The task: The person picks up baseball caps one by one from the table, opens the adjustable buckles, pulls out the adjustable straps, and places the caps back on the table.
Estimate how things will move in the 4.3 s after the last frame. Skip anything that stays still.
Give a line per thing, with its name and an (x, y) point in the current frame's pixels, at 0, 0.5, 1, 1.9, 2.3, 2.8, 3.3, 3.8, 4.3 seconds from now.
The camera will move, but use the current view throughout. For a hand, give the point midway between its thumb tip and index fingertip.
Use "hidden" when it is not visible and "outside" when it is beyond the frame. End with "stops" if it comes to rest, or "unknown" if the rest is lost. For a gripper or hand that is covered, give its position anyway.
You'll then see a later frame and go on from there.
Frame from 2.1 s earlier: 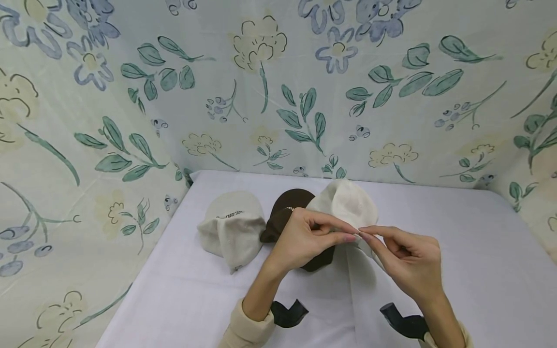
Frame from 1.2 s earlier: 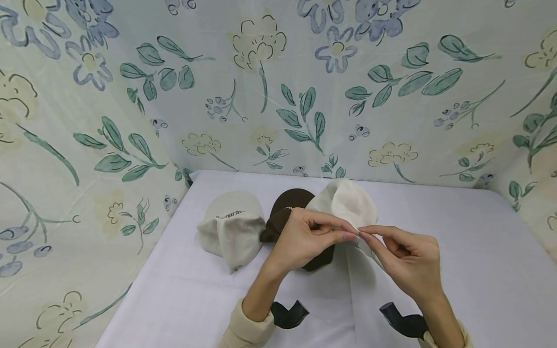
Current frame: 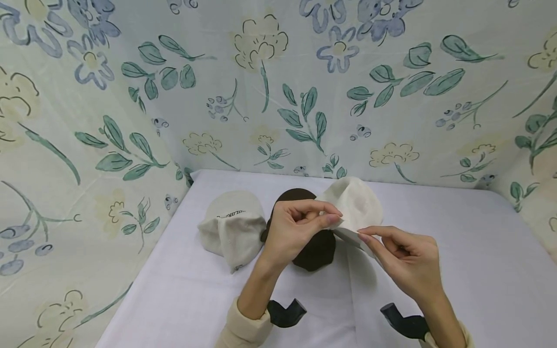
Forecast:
left hand: (343, 219) (337, 216) (343, 223) (358, 247) (356, 246) (355, 243) (350, 234) (339, 221) (331, 208)

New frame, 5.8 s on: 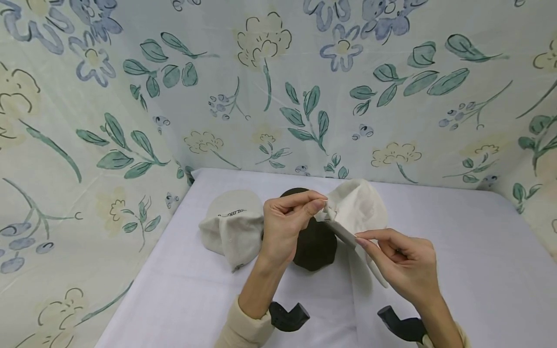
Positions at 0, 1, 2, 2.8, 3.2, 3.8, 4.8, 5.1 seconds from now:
left hand: (329, 203) (329, 201) (326, 199) (286, 184) (286, 182) (282, 183) (339, 215) (344, 216)
right hand: (364, 242) (363, 243) (364, 244) (362, 242) (363, 241) (367, 238) (397, 224) (399, 222)

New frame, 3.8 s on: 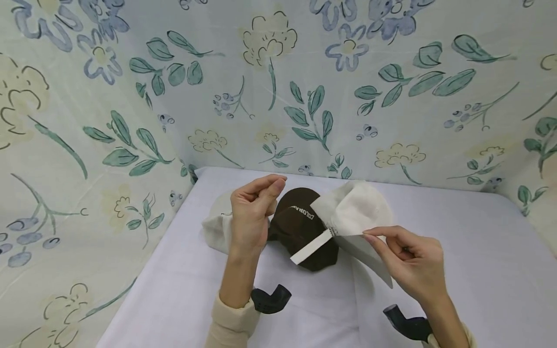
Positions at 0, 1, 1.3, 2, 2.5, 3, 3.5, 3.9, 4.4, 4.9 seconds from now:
white baseball cap: (356, 223) (366, 223) (366, 223) (369, 225) (370, 225) (372, 222) (370, 227) stops
left hand: (287, 182) (343, 215) (348, 216) (363, 215) (357, 210) (354, 208) (358, 212) (361, 216) (366, 222) (368, 224)
right hand: (372, 238) (401, 224) (403, 222) (407, 220) (407, 220) (405, 221) (395, 225) (395, 222) stops

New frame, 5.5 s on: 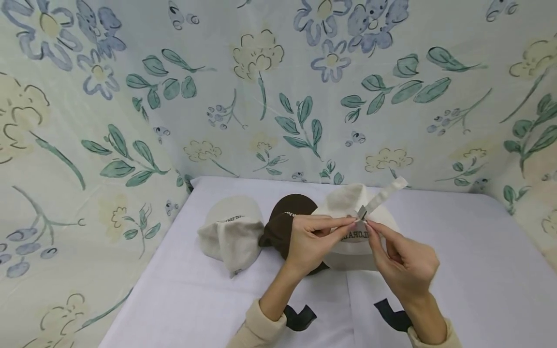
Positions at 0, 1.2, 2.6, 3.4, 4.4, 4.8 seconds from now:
left hand: (358, 226) (355, 230) (340, 230) (335, 231) (321, 208) (316, 202)
right hand: (379, 229) (397, 217) (405, 214) (410, 211) (396, 221) (391, 233)

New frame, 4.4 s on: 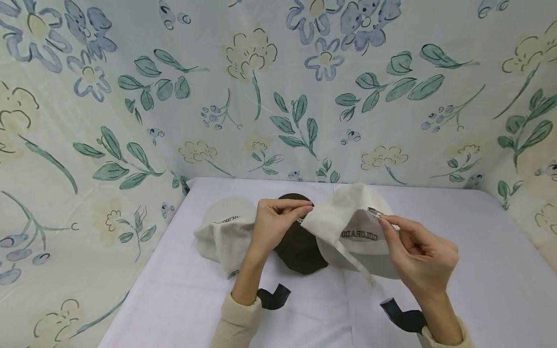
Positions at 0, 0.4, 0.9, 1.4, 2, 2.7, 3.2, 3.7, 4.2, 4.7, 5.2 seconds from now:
white baseball cap: (350, 229) (344, 230) (343, 238) (338, 249) (335, 271) (342, 275) (348, 263) (351, 272) (348, 274) (358, 270) (375, 250)
left hand: (316, 207) (312, 201) (319, 203) (323, 208) (330, 225) (333, 232) (335, 229) (335, 225) (336, 226) (340, 229) (359, 221)
right hand: (391, 219) (386, 231) (384, 242) (370, 276) (368, 303) (359, 306) (368, 292) (379, 253) (384, 257) (392, 244) (405, 222)

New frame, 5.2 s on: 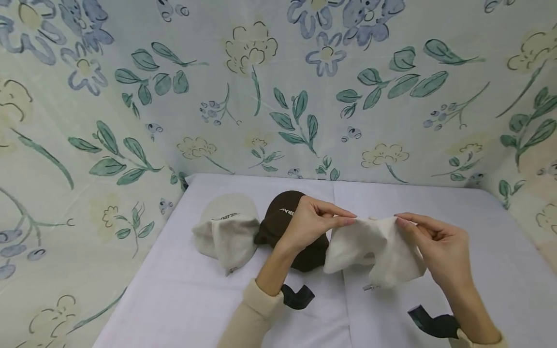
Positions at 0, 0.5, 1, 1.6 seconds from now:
white baseball cap: (375, 249) (386, 227) (383, 216) (360, 226)
left hand: (359, 220) (374, 202) (377, 196) (371, 224)
right hand: (406, 221) (415, 199) (410, 189) (402, 218)

